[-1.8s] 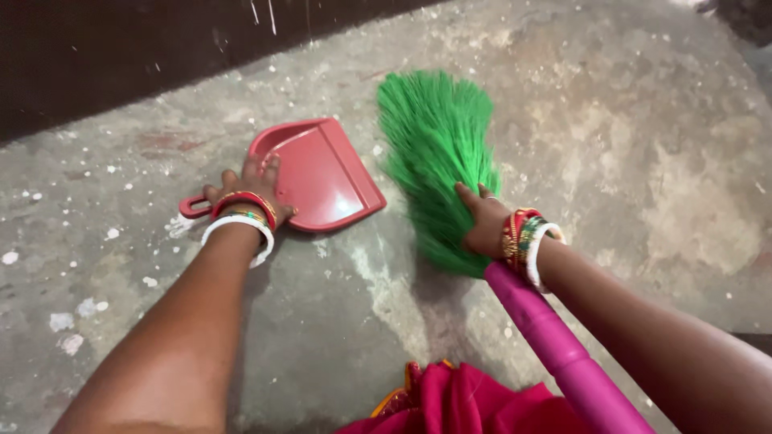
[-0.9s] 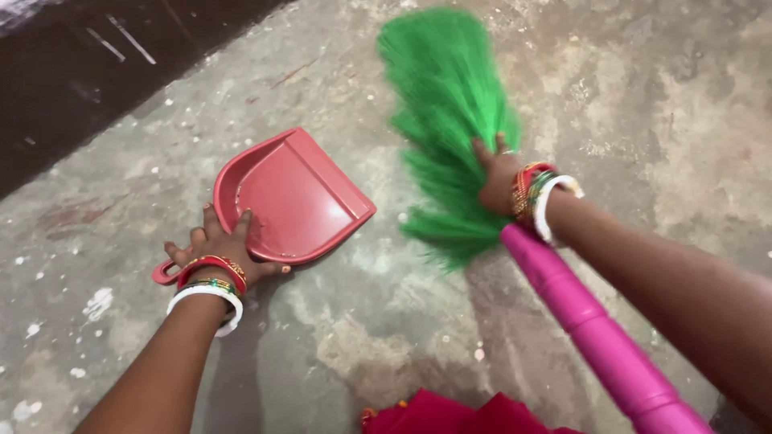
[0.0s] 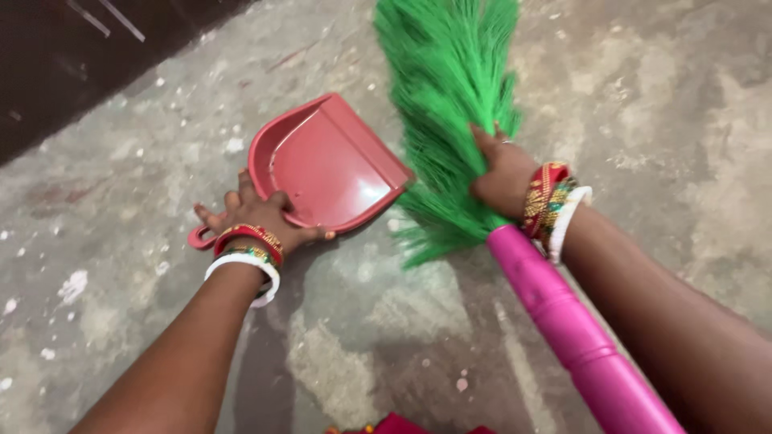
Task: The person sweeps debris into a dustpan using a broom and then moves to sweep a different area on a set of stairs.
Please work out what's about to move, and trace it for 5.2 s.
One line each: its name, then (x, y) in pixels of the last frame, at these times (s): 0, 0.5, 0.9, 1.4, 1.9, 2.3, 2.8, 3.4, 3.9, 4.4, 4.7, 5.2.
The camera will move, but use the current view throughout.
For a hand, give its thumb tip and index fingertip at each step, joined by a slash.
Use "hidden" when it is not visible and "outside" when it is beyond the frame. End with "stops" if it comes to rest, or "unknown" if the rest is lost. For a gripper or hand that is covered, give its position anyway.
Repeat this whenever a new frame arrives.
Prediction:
red plastic dustpan: (323, 165) (354, 137) (376, 119) (415, 96) (418, 92) (400, 89) (399, 87) (400, 86) (400, 85) (401, 95) (400, 95) (396, 107)
green broom with pink handle: (473, 175) (498, 173) (503, 181) (624, 221) (528, 230) (627, 274) (510, 222) (539, 252) (646, 268) (518, 239) (651, 277) (488, 230)
left hand: (333, 240)/(289, 209) (375, 217)/(337, 171) (382, 199)/(358, 152) (408, 178)/(388, 139) (421, 162)/(400, 132) (395, 169)/(405, 137) (397, 170)/(409, 131) (393, 162)/(404, 127) (392, 166)/(415, 143) (390, 173)/(417, 157) (384, 177)/(415, 138) (406, 156)/(411, 89)
right hand: (476, 186)/(477, 122) (507, 205)/(497, 150) (517, 213)/(503, 151) (637, 226)/(655, 176) (528, 252)/(554, 186) (628, 282)/(648, 221) (508, 246)/(529, 178) (519, 278)/(540, 221) (638, 273)/(667, 216) (520, 266)/(527, 200) (640, 278)/(670, 215) (481, 262)/(491, 195)

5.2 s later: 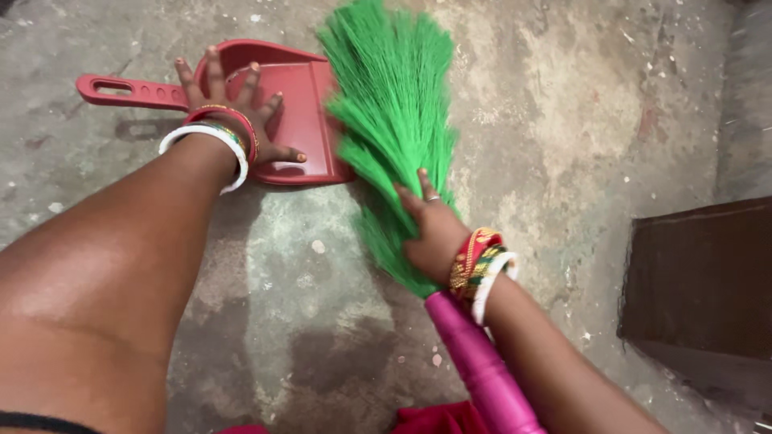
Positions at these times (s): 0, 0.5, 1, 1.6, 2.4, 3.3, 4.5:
red plastic dustpan: (275, 116) (289, 127) (289, 127) (289, 127) (289, 127) (289, 127) (255, 119)
green broom with pink handle: (410, 211) (494, 228) (538, 193) (502, 189) (496, 204) (493, 222) (505, 212)
left hand: (302, 164)/(279, 91) (292, 166)/(277, 101) (321, 104)/(294, 38) (319, 106)/(292, 35) (235, 119)/(211, 37) (360, 98)/(337, 30) (221, 134)/(215, 103)
right hand: (415, 242)/(401, 178) (490, 248)/(489, 200) (533, 205)/(526, 154) (510, 200)/(500, 147) (492, 216)/(483, 158) (490, 235)/(477, 191) (507, 219)/(504, 167)

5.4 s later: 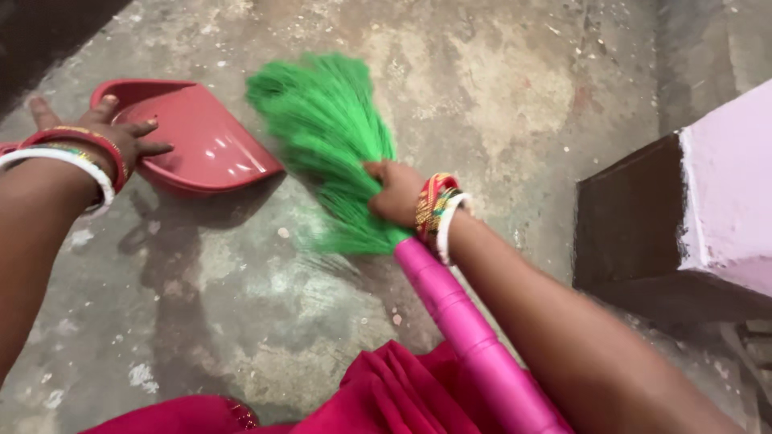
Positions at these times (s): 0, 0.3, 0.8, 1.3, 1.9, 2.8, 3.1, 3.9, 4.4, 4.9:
red plastic dustpan: (186, 135) (231, 136) (255, 139) (242, 149) (240, 149) (282, 174) (283, 177) (283, 295) (231, 343) (270, 360)
green broom with pink handle: (374, 198) (495, 183) (391, 214) (430, 211) (434, 166) (426, 158) (425, 159) (480, 219) (390, 304) (434, 261)
left hand: (135, 189)/(170, 136) (198, 170)/(215, 145) (201, 171)/(246, 158) (174, 192)/(229, 174) (167, 190)/(222, 164) (224, 221)/(249, 180) (229, 229)/(243, 188) (248, 375)/(240, 327) outside/(189, 385) outside/(237, 430)
right hand: (378, 202)/(364, 164) (491, 192)/(486, 162) (392, 232)/(380, 183) (423, 223)/(419, 178) (430, 168)/(419, 135) (432, 237)/(434, 164) (423, 198)/(451, 147) (528, 276)/(504, 218) (477, 370)/(426, 286) (513, 314)/(460, 253)

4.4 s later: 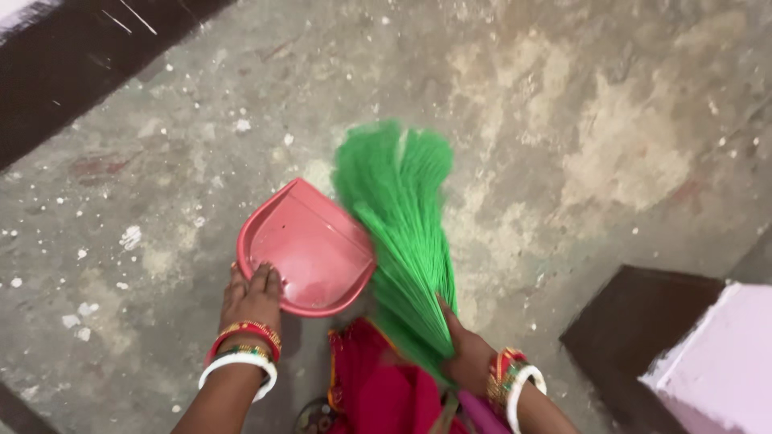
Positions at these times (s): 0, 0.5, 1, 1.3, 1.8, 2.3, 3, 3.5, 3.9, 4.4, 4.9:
red plastic dustpan: (304, 248) (323, 275) (306, 291) (260, 313) (265, 355) (246, 359) (287, 368) (308, 371) (317, 359) (285, 390) (283, 427)
green broom with pink handle: (416, 283) (464, 269) (483, 259) (387, 316) (432, 299) (375, 345) (451, 312) (448, 315) (441, 329) (469, 365) (437, 402)
left hand: (265, 301)/(271, 262) (294, 345)/(289, 304) (274, 366)/(272, 318) (222, 393)/(223, 341) (218, 433)/(227, 374) outside/(215, 390) outside/(256, 391) outside/(299, 403) outside/(316, 392) outside/(283, 421) outside
right hand: (449, 358)/(447, 286) (497, 338)/(486, 274) (519, 325)/(508, 264) (407, 380)/(412, 305) (459, 364)/(456, 299) (378, 415)/(395, 349) (466, 388)/(457, 329) (489, 388)/(465, 326) (455, 405)/(421, 386) outside/(496, 373) outside/(445, 411)

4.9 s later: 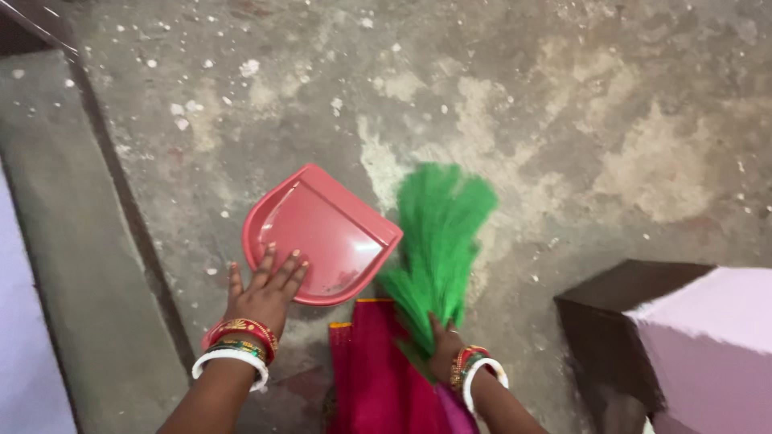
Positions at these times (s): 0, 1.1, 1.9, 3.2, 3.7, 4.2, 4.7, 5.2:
red plastic dustpan: (318, 235) (346, 253) (304, 276) (378, 382) (352, 391) (329, 391) (319, 393) (359, 399)
green broom with pink handle: (434, 295) (415, 328) (440, 296) (478, 344) (468, 352) (465, 348) (465, 339) (451, 388)
left hand: (264, 298)/(302, 259) (300, 333)/(330, 288) (270, 349)/(294, 305) outside/(372, 410) outside/(348, 416) outside/(320, 419) outside/(312, 418) outside/(351, 423)
right hand: (407, 350)/(436, 309) (395, 394)/(419, 344) (453, 360)/(454, 309) (504, 394)/(488, 346) (493, 413)/(477, 365) (481, 404)/(469, 360) (477, 395)/(468, 351) outside/(453, 389)

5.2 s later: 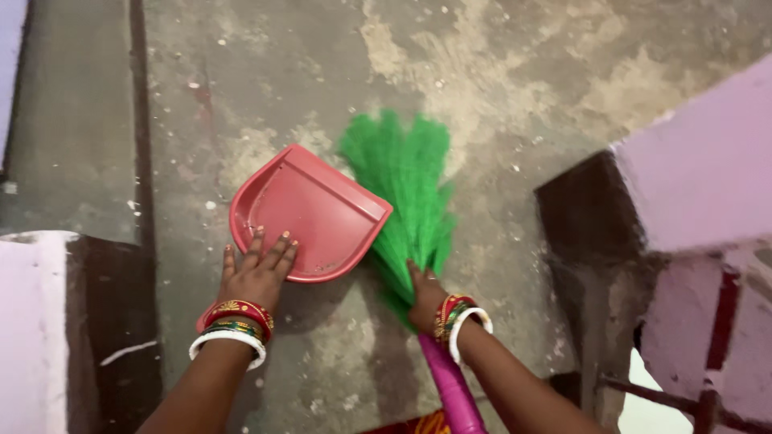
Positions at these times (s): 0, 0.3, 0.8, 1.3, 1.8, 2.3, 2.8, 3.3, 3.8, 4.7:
red plastic dustpan: (306, 215) (344, 233) (324, 278) (359, 291) (326, 305) (304, 320) (311, 338) (323, 318) (352, 350) (341, 297)
green broom with pink handle: (410, 253) (446, 267) (419, 321) (509, 302) (453, 333) (448, 359) (458, 372) (420, 379) (492, 416) (454, 322)
left hand: (267, 278)/(292, 242) (304, 301)/(331, 261) (288, 360)/(312, 310) (328, 363)/(348, 317) (283, 380)/(311, 335) (261, 394)/(290, 350) (269, 408)/(295, 365) (285, 391)/(308, 343) (321, 422)/(341, 374) (359, 351)/(354, 304)
right hand: (416, 312)/(412, 257) (470, 342)/(454, 281) (449, 389)/(414, 328) (518, 378)/(508, 321) (464, 410)/(469, 350) outside/(455, 376) outside/(476, 384) outside/(417, 380) outside/(498, 410) (448, 348)/(441, 297)

